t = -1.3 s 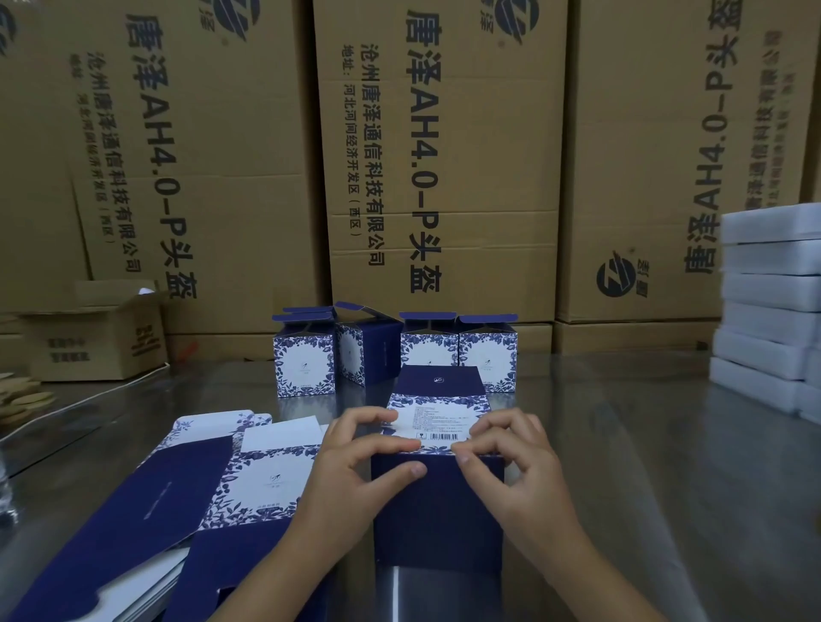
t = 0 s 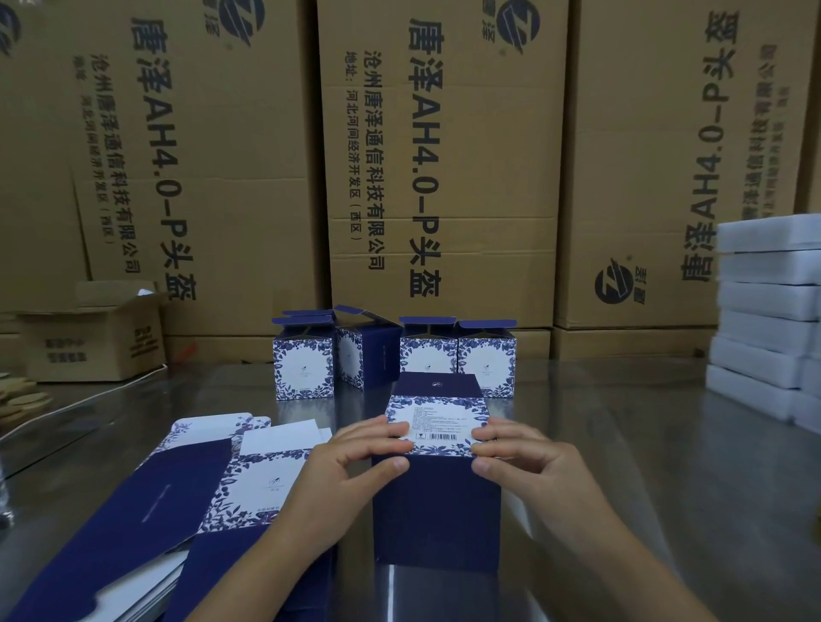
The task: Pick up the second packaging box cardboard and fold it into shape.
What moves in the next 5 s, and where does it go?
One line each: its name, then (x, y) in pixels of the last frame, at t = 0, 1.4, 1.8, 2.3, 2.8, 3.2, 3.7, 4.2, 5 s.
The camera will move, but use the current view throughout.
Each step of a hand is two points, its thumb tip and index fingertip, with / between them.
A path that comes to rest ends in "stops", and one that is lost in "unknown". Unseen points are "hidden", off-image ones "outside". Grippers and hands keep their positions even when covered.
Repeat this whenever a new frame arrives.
left hand: (406, 464)/(418, 443) (419, 495)/(409, 437) (423, 499)/(401, 418) (416, 487)/(400, 430) (413, 478)/(398, 434) (413, 469)/(397, 436) (416, 474)/(399, 437) (402, 476)/(393, 431) (426, 494)/(380, 401)
right hand: (477, 470)/(468, 452) (444, 507)/(473, 420) (444, 497)/(482, 414) (439, 492)/(484, 429) (434, 482)/(478, 435) (431, 471)/(477, 433) (440, 471)/(481, 440) (458, 479)/(471, 413) (456, 481)/(483, 408)

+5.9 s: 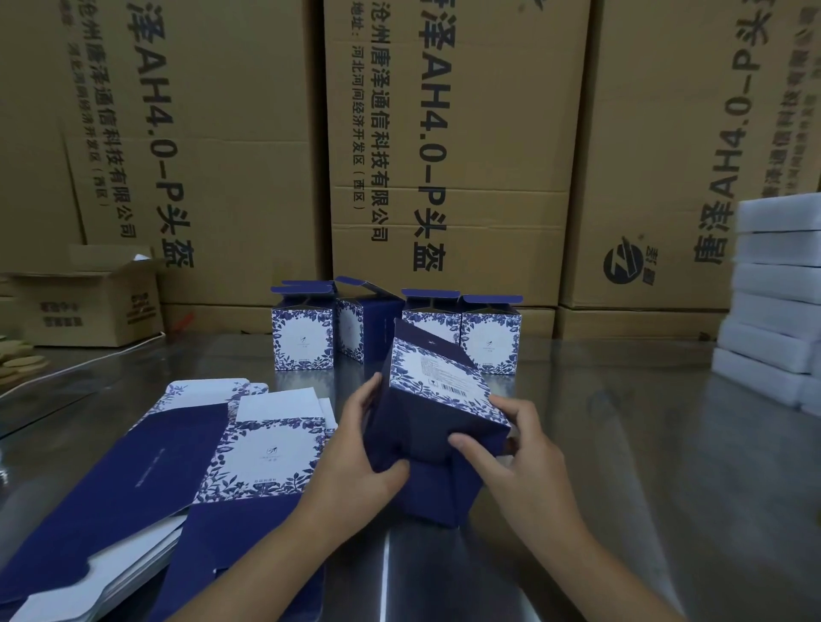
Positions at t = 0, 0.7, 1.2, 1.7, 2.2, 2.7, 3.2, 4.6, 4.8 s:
left hand: (402, 460)/(383, 375) (437, 480)/(395, 371) (420, 441)/(354, 360) (392, 415)/(383, 366) (406, 437)/(391, 364) (392, 419)/(396, 380) (382, 409)/(397, 390) (405, 425)/(413, 413) (404, 421)/(411, 415)
right hand: (450, 442)/(484, 405) (456, 435)/(472, 388) (518, 409)/(482, 404) (491, 418)/(458, 409) (465, 455)/(494, 375) (485, 427)/(479, 385) (492, 411)/(481, 393) (479, 426)/(469, 407) (481, 424)/(464, 417)

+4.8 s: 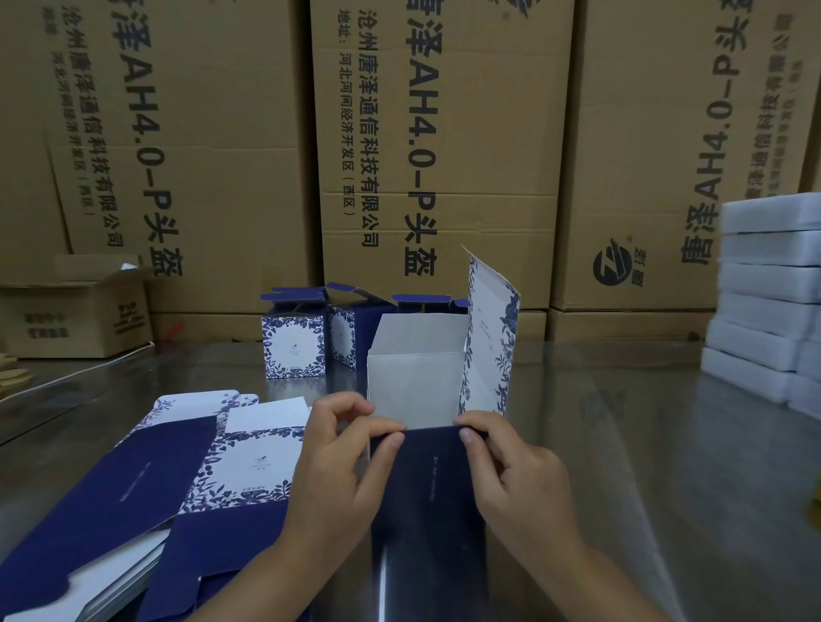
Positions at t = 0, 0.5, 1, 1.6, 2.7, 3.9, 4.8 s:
navy and white floral packaging box: (427, 433) (427, 435) (434, 438) (432, 437) (422, 423) (429, 450) (443, 453)
left hand: (393, 429)/(400, 423) (403, 441)/(411, 434) (416, 452)/(419, 434) (415, 450)/(415, 444) (388, 437)/(389, 432) (346, 409)/(377, 392) (419, 461)/(437, 405)
right hand: (470, 430)/(454, 424) (458, 441)/(444, 432) (436, 454)/(424, 439) (441, 456)/(436, 450) (495, 429)/(482, 425) (474, 430)/(479, 387) (432, 445)/(445, 424)

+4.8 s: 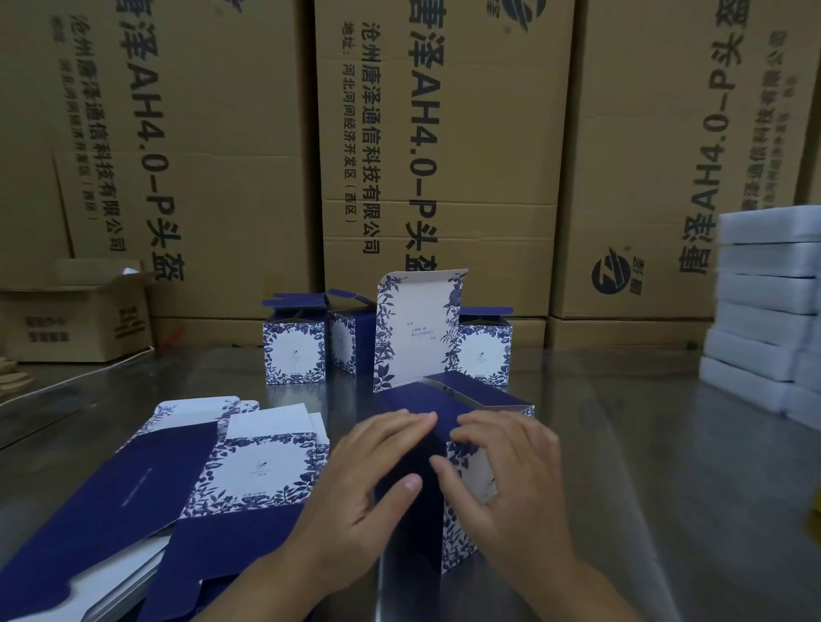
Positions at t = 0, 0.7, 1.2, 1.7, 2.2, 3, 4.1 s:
navy and white floral packaging box: (445, 462) (447, 466) (440, 461) (438, 452) (447, 452) (451, 456) (426, 443)
left hand: (421, 469)/(439, 414) (378, 440)/(392, 404) (373, 430)/(375, 422) (380, 430)/(381, 428) (394, 440)/(398, 427) (416, 458)/(425, 437) (377, 430)/(383, 420)
right hand: (434, 453)/(447, 432) (489, 441)/(473, 427) (459, 440)/(457, 431) (468, 439)/(462, 432) (459, 438)/(453, 438) (437, 448)/(435, 439) (465, 438)/(466, 431)

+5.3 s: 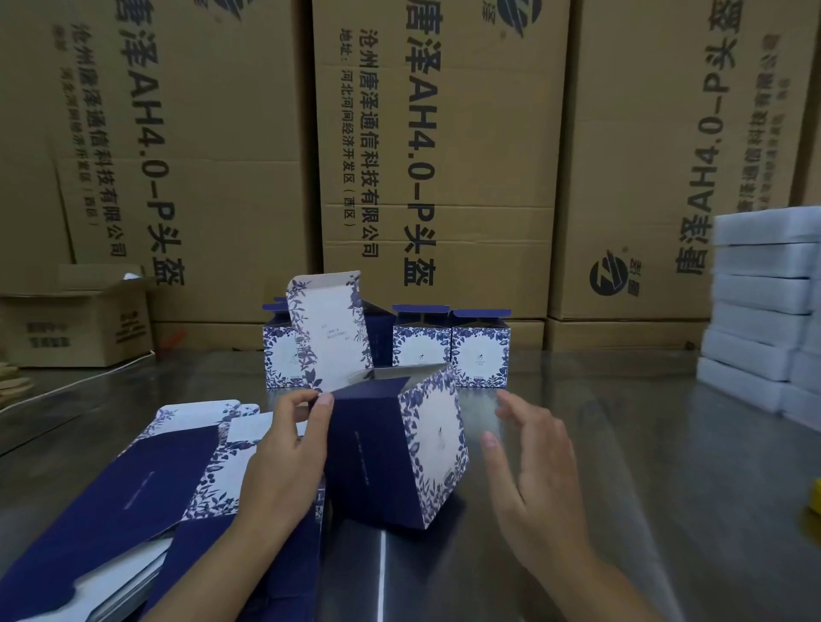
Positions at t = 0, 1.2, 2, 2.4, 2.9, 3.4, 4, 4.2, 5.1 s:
navy and white floral packaging box: (391, 444) (428, 504) (433, 508) (433, 510) (435, 509) (437, 498) (428, 472) stops
left hand: (325, 395)/(327, 400) (372, 408)/(369, 373) (364, 411)/(388, 393) (363, 415)/(390, 392) (369, 415)/(394, 394) (361, 408)/(387, 419) (393, 432)/(402, 422) (395, 431)/(406, 427) (416, 438)/(428, 423)
right hand: (487, 434)/(492, 390) (478, 429)/(474, 405) (502, 413)/(477, 397) (486, 412)/(476, 397) (495, 416)/(479, 400) (503, 410)/(484, 406) (463, 448)/(453, 423) (451, 446)/(441, 426) (424, 442)/(436, 437)

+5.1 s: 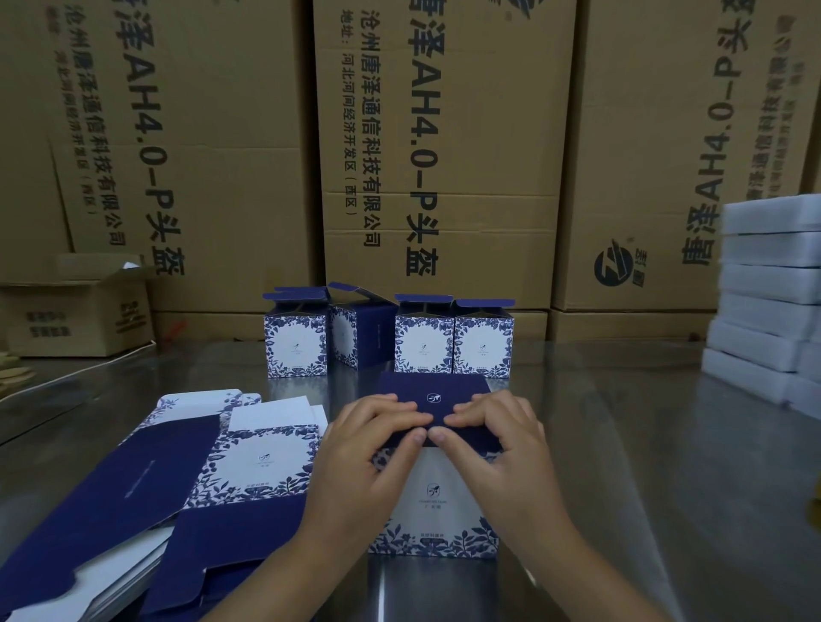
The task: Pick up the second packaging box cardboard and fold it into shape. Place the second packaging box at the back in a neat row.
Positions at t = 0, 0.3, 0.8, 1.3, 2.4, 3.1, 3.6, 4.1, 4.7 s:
navy and white floral packaging box: (434, 464) (433, 462) (436, 462) (436, 461) (433, 453) (427, 448) (385, 382) (341, 359) (355, 353)
left hand: (421, 427)/(433, 412) (421, 426)/(427, 408) (423, 430)/(421, 408) (404, 434)/(415, 414) (390, 418)/(400, 415) (409, 415)/(414, 391) (374, 347)/(367, 355) (333, 336)/(341, 338) (346, 331)/(354, 327)
right hand: (429, 431)/(441, 426) (424, 433)/(442, 429) (439, 434)/(443, 427) (450, 439)/(466, 429) (473, 429)/(476, 417) (449, 421)/(448, 402) (404, 361)/(405, 343) (372, 334)/(366, 327) (384, 330)/(382, 323)

